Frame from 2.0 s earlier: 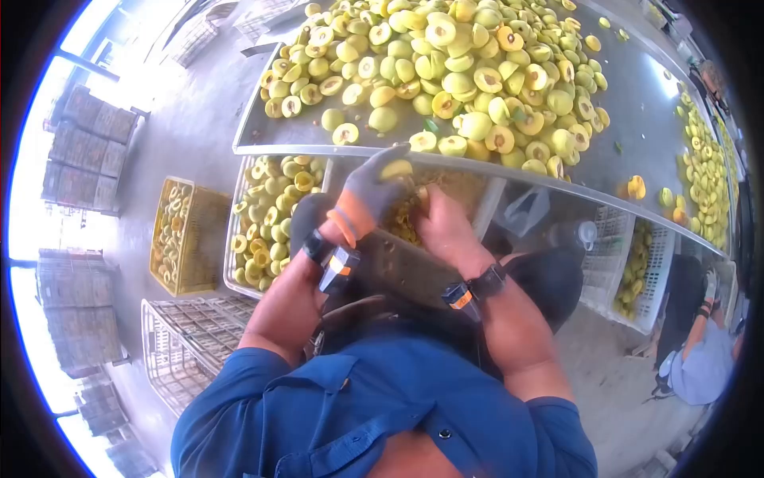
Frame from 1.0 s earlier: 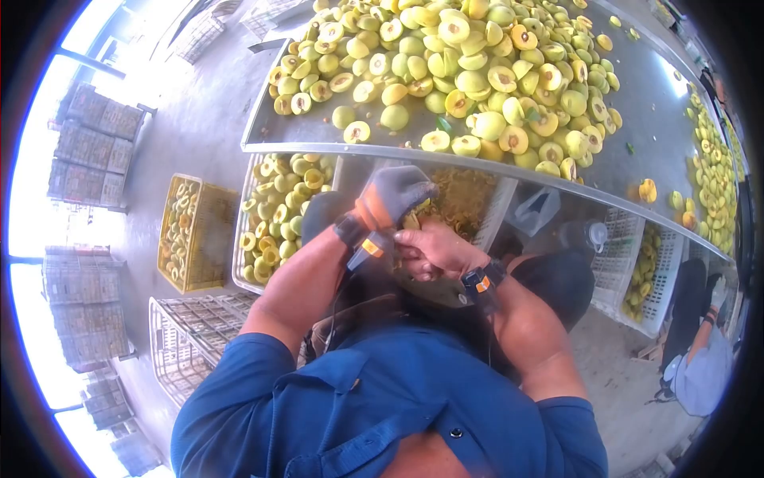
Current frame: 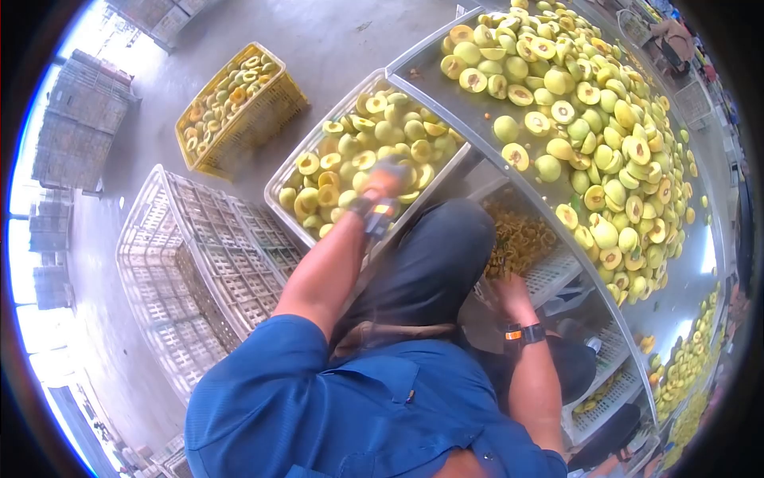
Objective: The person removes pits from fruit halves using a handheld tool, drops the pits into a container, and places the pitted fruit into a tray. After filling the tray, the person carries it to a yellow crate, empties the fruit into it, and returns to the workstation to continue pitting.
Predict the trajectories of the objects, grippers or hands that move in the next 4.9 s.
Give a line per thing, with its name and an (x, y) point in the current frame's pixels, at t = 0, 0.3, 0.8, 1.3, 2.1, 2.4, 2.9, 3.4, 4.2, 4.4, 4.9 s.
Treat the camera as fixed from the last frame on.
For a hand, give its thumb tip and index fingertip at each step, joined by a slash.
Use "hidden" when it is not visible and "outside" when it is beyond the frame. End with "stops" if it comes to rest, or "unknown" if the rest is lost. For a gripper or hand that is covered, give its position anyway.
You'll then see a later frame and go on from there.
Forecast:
wooden-handled pitting tool: (515, 264) (511, 264) (505, 262) (561, 249) (560, 268) (554, 267) (555, 279) (523, 265) (524, 258) (525, 255) (526, 250)
white plastic crate of pitted fruit: (362, 161) (362, 161) (362, 161) (362, 161) (362, 161) (362, 161) (362, 161) (362, 161) (362, 161) (379, 159) (364, 162)
yellow-green fruit half: (506, 128) (506, 128) (526, 156) (551, 197) (548, 232) (547, 243) (550, 251) hidden hidden hidden hidden
yellow-green fruit half: (514, 157) (514, 157) (514, 157) (514, 157) (514, 157) (514, 157) (514, 157) (514, 157) (514, 157) (514, 157) (535, 162)
left hand: (407, 170)/(405, 157) (433, 143)/(425, 133) (519, 135)/(513, 111) (563, 209)/(579, 193) (569, 236)/(566, 231) (565, 234)/(562, 230) (561, 248)/(578, 243) (411, 157)/(414, 143) (403, 117)/(403, 112) (395, 79)/(393, 69) (544, 166)/(545, 148)
right hand: (495, 281)/(494, 282) (492, 284)/(495, 281) (496, 267)/(501, 263) (551, 256)/(546, 246) (548, 274)/(539, 267) (543, 273)/(532, 279) (539, 290)/(539, 296) (512, 271)/(508, 279) (492, 285)/(493, 284) (495, 269)/(494, 269) (518, 255)/(519, 250)

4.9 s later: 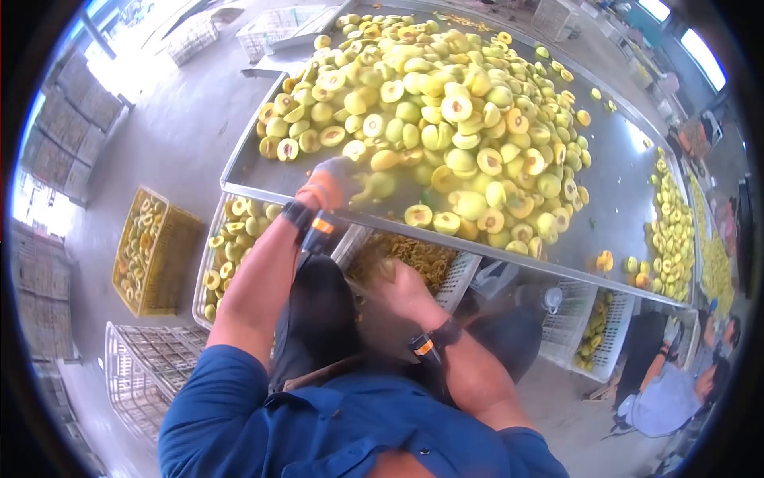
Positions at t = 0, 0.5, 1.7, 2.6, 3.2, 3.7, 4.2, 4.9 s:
wooden-handled pitting tool: (387, 269) (415, 258) (394, 281) (405, 287) (396, 283) (388, 278) (388, 246) (392, 266)
yellow-green fruit half: (359, 189) (412, 234) (393, 250) hidden hidden hidden hidden hidden
yellow-green fruit half: (288, 149) (288, 149) (288, 149) (288, 149) (288, 149) (292, 152) (364, 215) (386, 259)
left hand: (364, 189)/(361, 171) (415, 245)/(402, 227) (393, 248)/(395, 225) (264, 268)/(265, 267) (196, 247)/(188, 248) (292, 151)/(286, 141) (367, 223)/(370, 195) (385, 249)/(385, 231)
right hand: (378, 278)/(383, 272) (411, 274)/(415, 263) (388, 306)/(394, 309) (395, 298)/(399, 299) (396, 301)/(401, 297) (375, 283)/(383, 278) (384, 261)/(390, 251) (387, 292)/(382, 298)

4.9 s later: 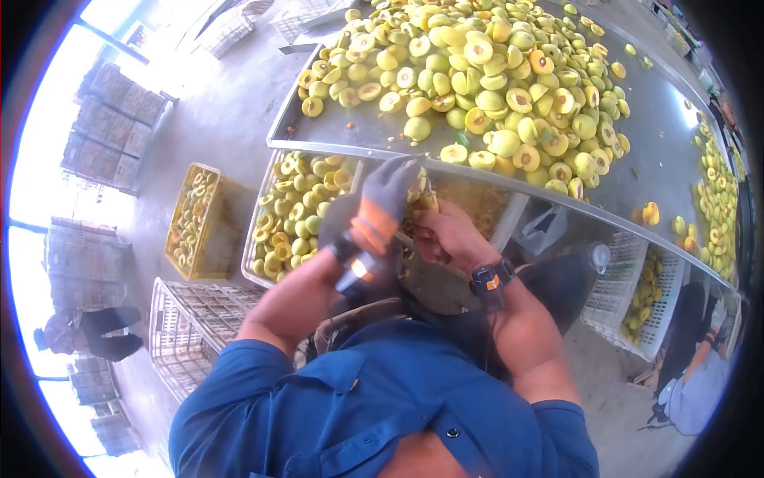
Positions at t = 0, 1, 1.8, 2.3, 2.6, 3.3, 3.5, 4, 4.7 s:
wooden-handled pitting tool: (426, 197) (443, 220) (425, 198) (458, 139) (458, 139) hidden hidden hidden hidden
white plastic crate of pitted fruit: (296, 213) (296, 213) (295, 215) (295, 221) (317, 232) (280, 201) (269, 196) (284, 200) (263, 191)
yellow-green fruit half: (417, 185) (379, 174) hidden hidden hidden hidden hidden hidden hidden
left hand: (413, 172)/(415, 158) (369, 153)/(370, 151) (329, 165)/(327, 163) (261, 267)/(260, 270) (273, 288)/(276, 290) (245, 259)/(249, 261) (235, 248)/(242, 253) stops
right hand: (417, 215)/(413, 223) (422, 234)/(430, 239) (398, 183)/(406, 185) (436, 109)/(442, 102) (337, 209)/(345, 212) (301, 189)/(309, 192) (298, 186)/(309, 190) (259, 125)/(266, 123) (290, 132)/(290, 128)

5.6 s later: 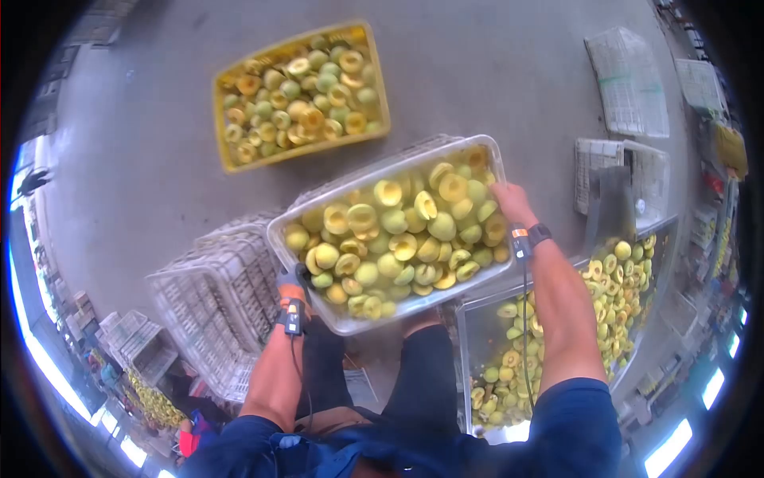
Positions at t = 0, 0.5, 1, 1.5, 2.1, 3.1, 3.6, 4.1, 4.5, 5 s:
white plastic crate of pitted fruit: (394, 234) (390, 217) (301, 131) (273, 92) (271, 100) (264, 119) stops
empty white plastic crate: (209, 320) (209, 320) (209, 320) (209, 320) (209, 320) (229, 322) (230, 317) (228, 321) (236, 324) (238, 362)
left hand: (301, 264)/(302, 262) (248, 252)/(253, 251) (175, 151)/(171, 137) (171, 114)/(171, 102) (171, 125)/(172, 110) (246, 393)/(245, 396) (257, 385)/(263, 382) (224, 390)/(227, 393) (223, 386)/(227, 386) (221, 399)/(225, 402)
right hand: (491, 185)/(489, 192) (548, 146)/(540, 162) (430, 48)/(435, 71) (369, 8)/(373, 35) (363, 8)/(376, 31) (466, 365)/(464, 369) (437, 405)/(436, 407) (428, 422)/(426, 424) (435, 428)/(432, 429) (450, 439)/(447, 439)

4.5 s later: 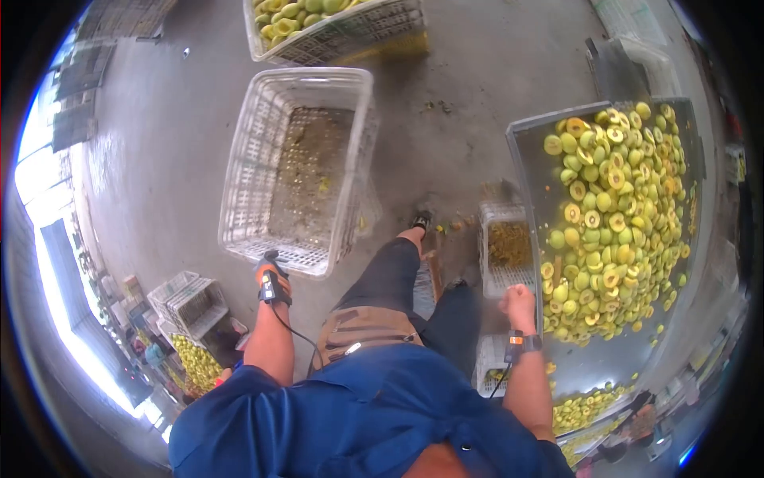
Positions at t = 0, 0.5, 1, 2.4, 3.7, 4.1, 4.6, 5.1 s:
empty white plastic crate: (298, 170) (299, 208) (287, 211) (456, 116) (466, 142) stops
white plastic crate of unpitted fruit: hidden (384, 220) (384, 220) (384, 220) (323, 165) (323, 162) (341, 136) (356, 136)
left hand: (271, 253)/(275, 256) (265, 276)/(270, 279) (262, 277)/(264, 273) (393, 147)/(391, 149) (316, 234)/(320, 233) (315, 230)/(319, 231) (328, 200)/(329, 199) (339, 208)/(339, 204)
right hand: (507, 289)/(504, 293) (524, 319)/(521, 322) (512, 337)/(510, 340) (490, 302)/(488, 305) (358, 198)/(364, 195) (363, 188)/(367, 186) (385, 167)/(391, 163) (412, 206)/(418, 204)

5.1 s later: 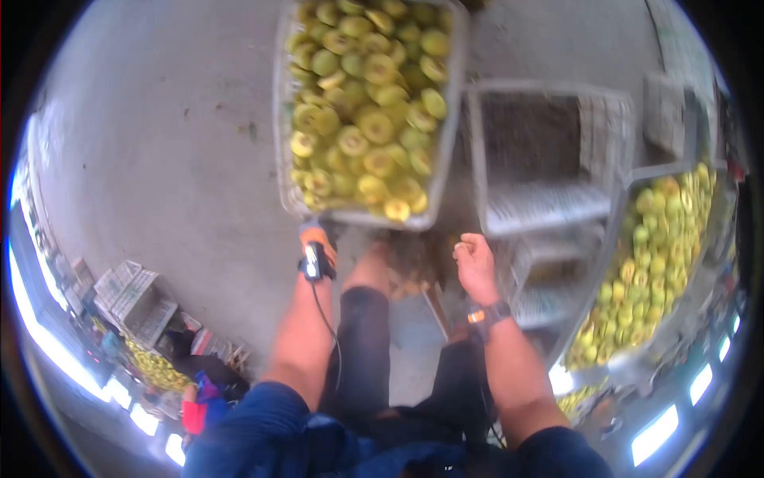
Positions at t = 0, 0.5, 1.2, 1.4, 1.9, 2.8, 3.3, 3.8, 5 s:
wooden-handled pitting tool: hidden hidden hidden hidden (590, 374) (544, 373) (555, 364) stops
white plastic crate of unpitted fruit: (368, 108) (405, 118) stops
left hand: (328, 219)/(327, 211) (460, 287)/(457, 269) (597, 319)/(599, 318) (597, 313)/(600, 311) (570, 374)/(579, 372) (542, 346)/(560, 345) (559, 355)/(570, 353) (556, 356)/(569, 356) (569, 346)/(572, 344)
right hand: (460, 246)/(465, 239) (520, 357)/(517, 354) (586, 374)/(588, 373) (587, 365)/(591, 366) (571, 380)/(575, 377) (534, 379)/(542, 371) (549, 364)/(551, 361) (542, 363)/(547, 356) (547, 361)/(544, 359)

